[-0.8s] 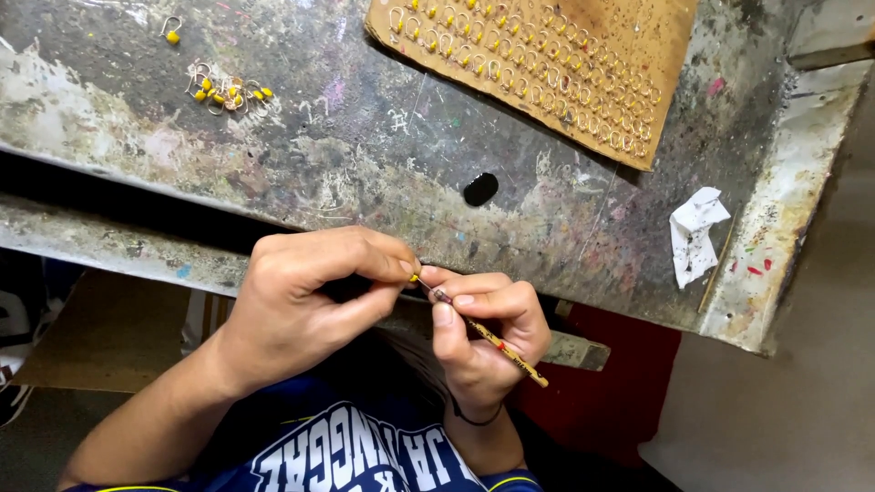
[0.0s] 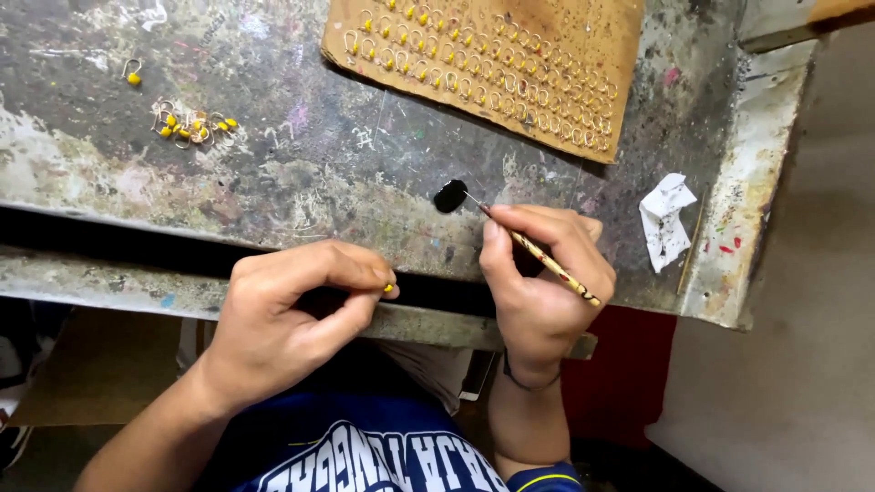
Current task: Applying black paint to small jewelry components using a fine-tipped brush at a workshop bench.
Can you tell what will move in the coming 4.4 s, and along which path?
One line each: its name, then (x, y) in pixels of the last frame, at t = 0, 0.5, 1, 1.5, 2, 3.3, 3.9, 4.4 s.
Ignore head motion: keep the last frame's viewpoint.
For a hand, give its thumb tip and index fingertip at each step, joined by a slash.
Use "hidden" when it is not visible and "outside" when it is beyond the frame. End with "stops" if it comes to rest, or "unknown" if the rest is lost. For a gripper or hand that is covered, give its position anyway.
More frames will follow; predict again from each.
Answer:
fine-tipped brush with yellow patterned handle: (533, 249) (553, 334) (460, 338) stops
right hand: (497, 216)/(496, 219) (500, 283)/(512, 286) (414, 310)/(438, 321) stops

